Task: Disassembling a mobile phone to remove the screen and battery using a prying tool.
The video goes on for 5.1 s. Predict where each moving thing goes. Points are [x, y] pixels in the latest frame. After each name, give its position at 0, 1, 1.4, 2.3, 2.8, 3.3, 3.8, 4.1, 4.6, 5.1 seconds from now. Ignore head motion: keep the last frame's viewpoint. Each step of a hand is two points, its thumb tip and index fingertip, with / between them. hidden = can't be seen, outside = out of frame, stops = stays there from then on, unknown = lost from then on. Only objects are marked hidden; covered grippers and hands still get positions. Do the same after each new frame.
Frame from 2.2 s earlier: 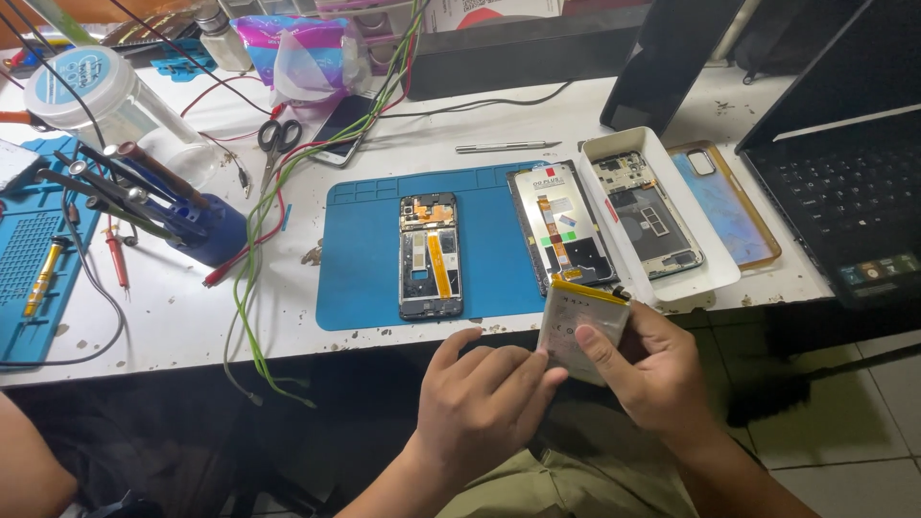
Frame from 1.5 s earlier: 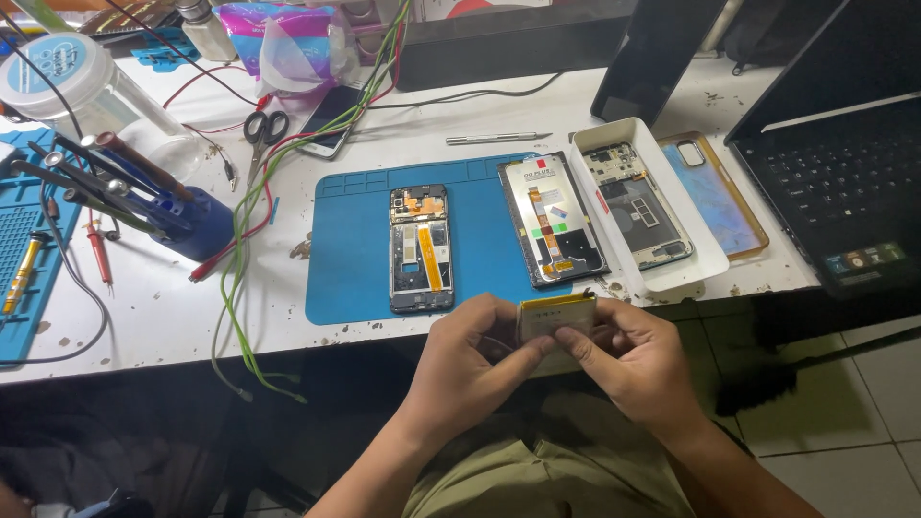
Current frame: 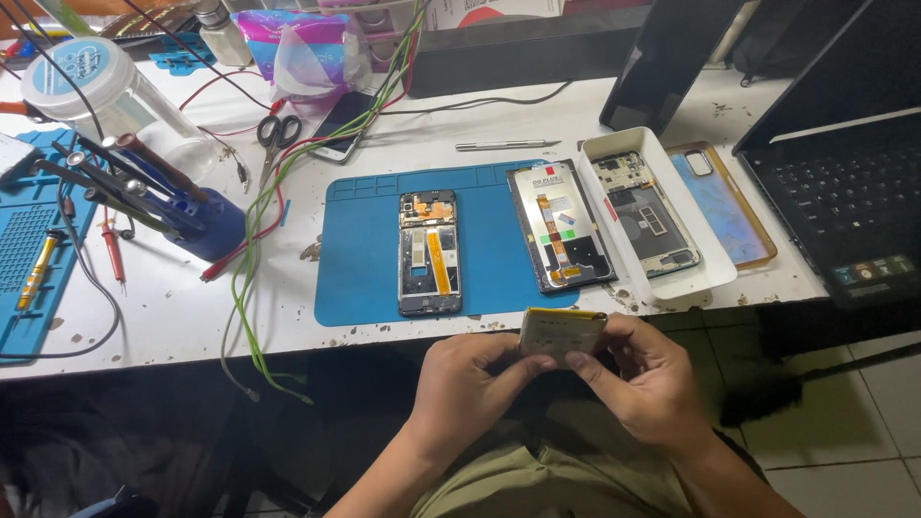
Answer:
white phone battery with yellow edges: [561, 335] [538, 361] [534, 391] [326, 252] stops
phone midframe with orange ribbon cable: [429, 253] [429, 253] [429, 253] [429, 253] [429, 253] [429, 253] [420, 244] [410, 239] [435, 264] [452, 276]
left hand: [550, 363]/[543, 351] [510, 382]/[505, 372] [495, 405]/[496, 388] [312, 248]/[294, 228] [346, 261]/[307, 225] [471, 304]/[389, 250] [444, 291]/[362, 238] [424, 280]/[358, 239] [432, 315]/[370, 267] [475, 342]/[403, 296]
right hand: [572, 361]/[576, 341] [542, 374]/[545, 349] [539, 401]/[539, 377] [582, 396]/[582, 368] [560, 387]/[559, 366] [528, 383]/[525, 364] [524, 394]/[521, 374] [520, 394]/[517, 372] [489, 338]/[468, 300] [468, 323]/[453, 284]

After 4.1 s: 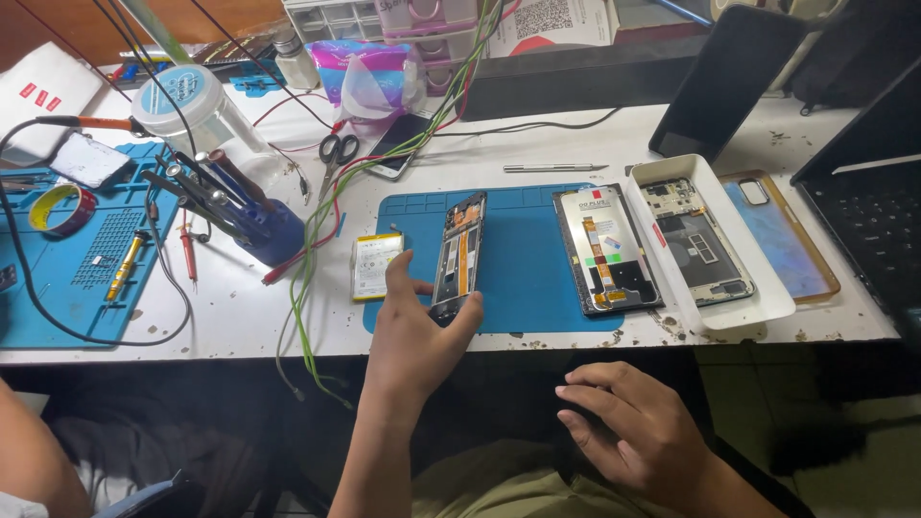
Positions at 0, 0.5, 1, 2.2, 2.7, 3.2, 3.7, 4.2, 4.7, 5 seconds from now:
phone midframe with orange ribbon cable: [459, 256] [481, 282] [497, 295] [468, 262] stops
left hand: [473, 297]/[410, 254] [478, 331]/[421, 281] [518, 361]/[450, 311] [490, 282]/[459, 249] [623, 293]/[589, 241] [620, 303]/[587, 245] stops
right hand: [563, 415]/[561, 394] [533, 357]/[512, 319] [513, 341]/[498, 302] [652, 262]/[629, 245] [635, 251]/[623, 247] [632, 255]/[624, 252] [624, 255]/[620, 250] stops

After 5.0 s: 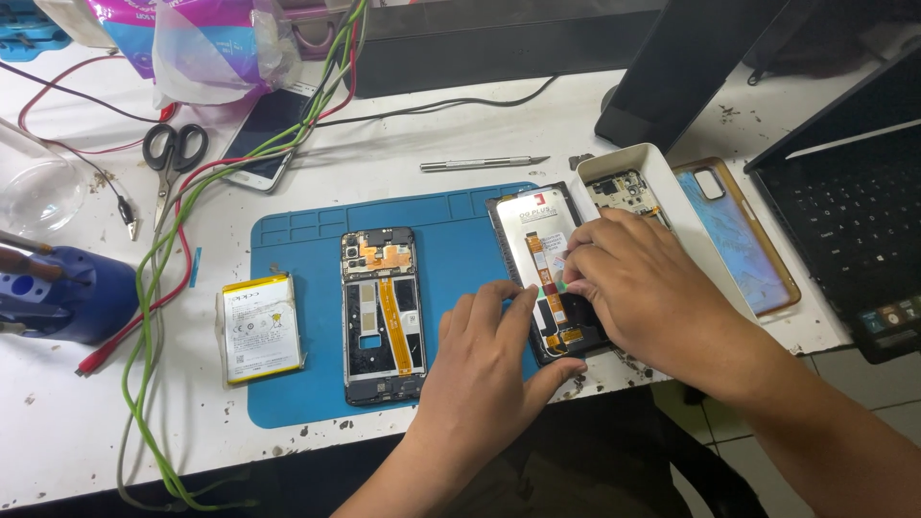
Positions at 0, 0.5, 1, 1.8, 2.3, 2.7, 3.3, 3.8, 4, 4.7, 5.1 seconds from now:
left hand: [579, 365]/[534, 291] [578, 366]/[535, 292] [577, 366]/[533, 292] [579, 366]/[531, 283] [576, 365]/[539, 269] stops
right hand: [576, 286]/[577, 282] [576, 283]/[566, 267] [568, 282]/[566, 276] [568, 281]/[579, 279] [570, 289]/[570, 282] [570, 290]/[578, 292] [571, 289]/[578, 295] [571, 293]/[577, 297] [571, 298]/[576, 295] [568, 295]/[561, 270] [568, 300]/[558, 281]

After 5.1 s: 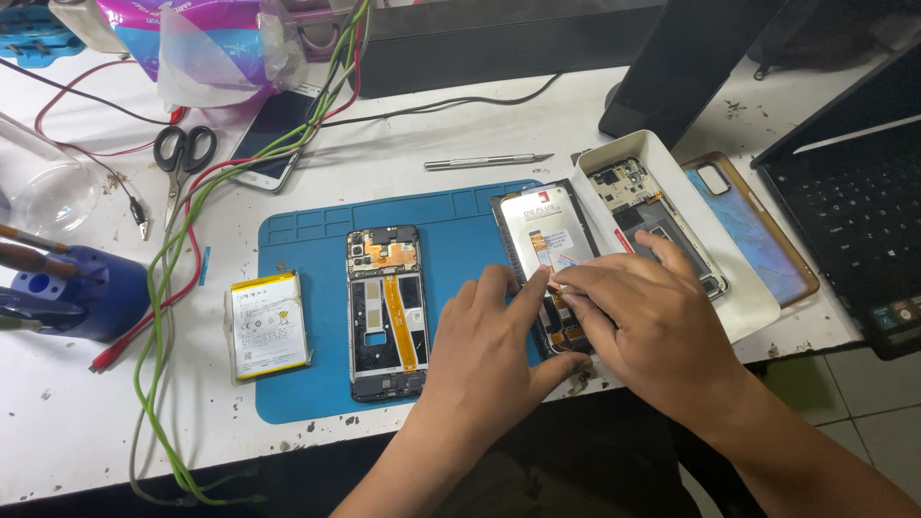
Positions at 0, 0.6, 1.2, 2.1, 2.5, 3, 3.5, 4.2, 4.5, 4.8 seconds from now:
small tape strip with green tab: [557, 285] [552, 293] [550, 301] [549, 309] [548, 310] [548, 314] [597, 330] [628, 442] [628, 459] [688, 445]
left hand: [580, 358]/[543, 268] [580, 359]/[544, 270] [570, 355]/[545, 273] [564, 352]/[544, 272] [567, 352]/[543, 272] [568, 352]/[543, 274] [586, 362]/[531, 256] [627, 475]/[635, 459] [591, 504]/[601, 491] [504, 484]/[508, 468]
right hand: [571, 296]/[561, 277] [579, 298]/[557, 289] [569, 306]/[555, 301] [567, 306]/[556, 309] [567, 307]/[555, 315] [562, 312]/[554, 317] [619, 341]/[617, 325] [630, 475]/[636, 450] [646, 493]/[641, 478] [710, 464]/[688, 435]

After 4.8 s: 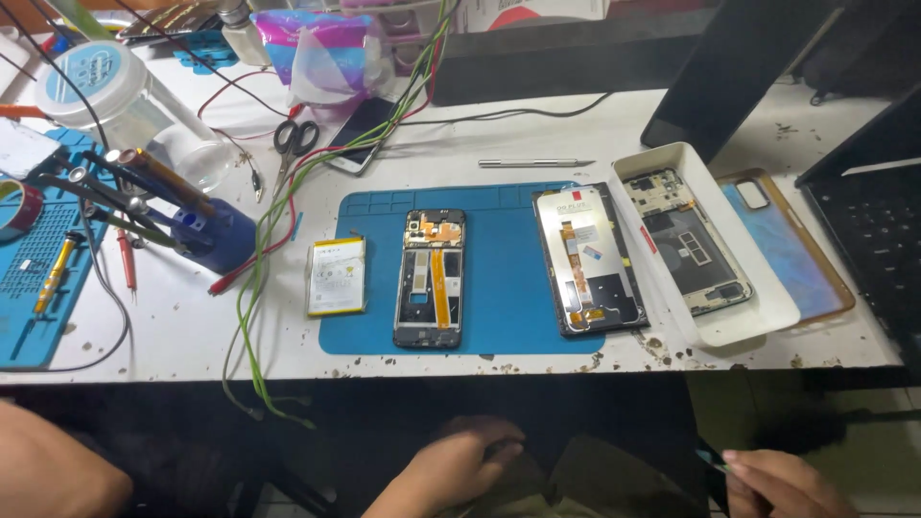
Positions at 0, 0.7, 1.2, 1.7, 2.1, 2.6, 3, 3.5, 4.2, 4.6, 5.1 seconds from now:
phone midframe with orange ribbon cable: [430, 279] [430, 279] [440, 289] [466, 306] [481, 295] stops
phone screen assembly with silver back: [590, 260] [590, 260] [590, 260] [587, 264] [586, 259] [591, 274] [591, 300] [599, 309] [601, 309] [607, 307] [642, 289]
white box holding phone back housing: [701, 245] [701, 245] [701, 245] [701, 245] [701, 245] [701, 245] [701, 245] [701, 251] [514, 129] [500, 137] [502, 134]
left hand: [518, 453]/[525, 444] [465, 432]/[463, 410] [416, 313]/[404, 304] [446, 334]/[430, 290] [424, 301]/[465, 241] [533, 262]/[601, 222] [525, 286]/[600, 239] [534, 291]/[610, 256] [526, 301]/[591, 262] [531, 310]/[607, 251] [596, 338]/[657, 223]
right hand: [731, 480]/[712, 450] [624, 464]/[613, 455] [590, 390]/[637, 317] [541, 355]/[641, 265] [553, 342]/[634, 266] [579, 353]/[644, 278] [633, 390]/[667, 321] [796, 348]/[751, 334] [646, 132]/[633, 131] [604, 114]/[591, 124] [690, 345]/[708, 257]

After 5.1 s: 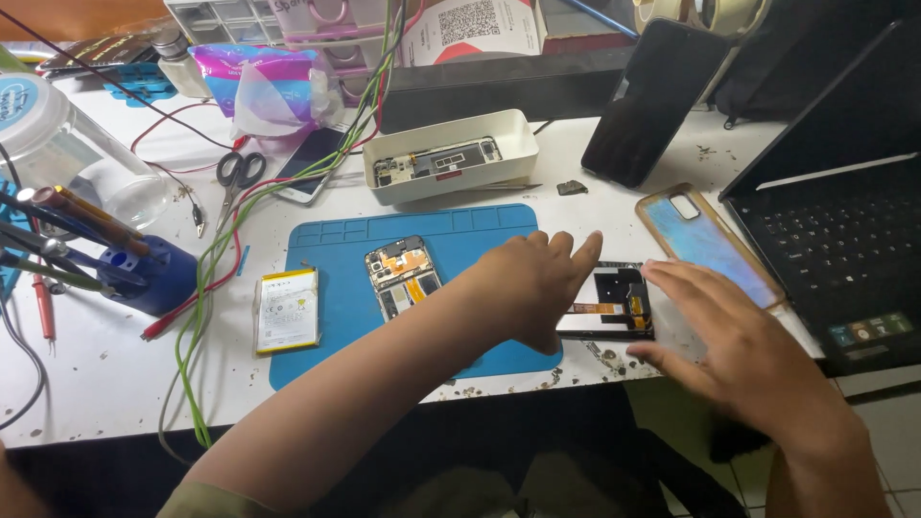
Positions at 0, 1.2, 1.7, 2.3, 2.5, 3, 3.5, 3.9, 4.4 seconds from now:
phone midframe with orange ribbon cable: [412, 292] [411, 327] [416, 318] [454, 305] stops
phone screen assembly with silver back: [593, 301] [569, 303] [569, 309] [597, 312] stops
left hand: [552, 351]/[600, 237] [362, 307]/[448, 251] [422, 345]/[440, 232] [576, 345]/[584, 299] [552, 341]/[559, 305] [557, 315]/[596, 272] [593, 334]/[581, 256] [584, 320]/[579, 246] [585, 315]/[581, 242]
right hand: [639, 352]/[648, 267] [623, 352]/[593, 252] [617, 367]/[613, 267] [640, 372]/[633, 269] [642, 374]/[634, 271] [645, 376]/[638, 269] [639, 377]/[647, 277] [638, 375]/[643, 279] [639, 375]/[641, 283]

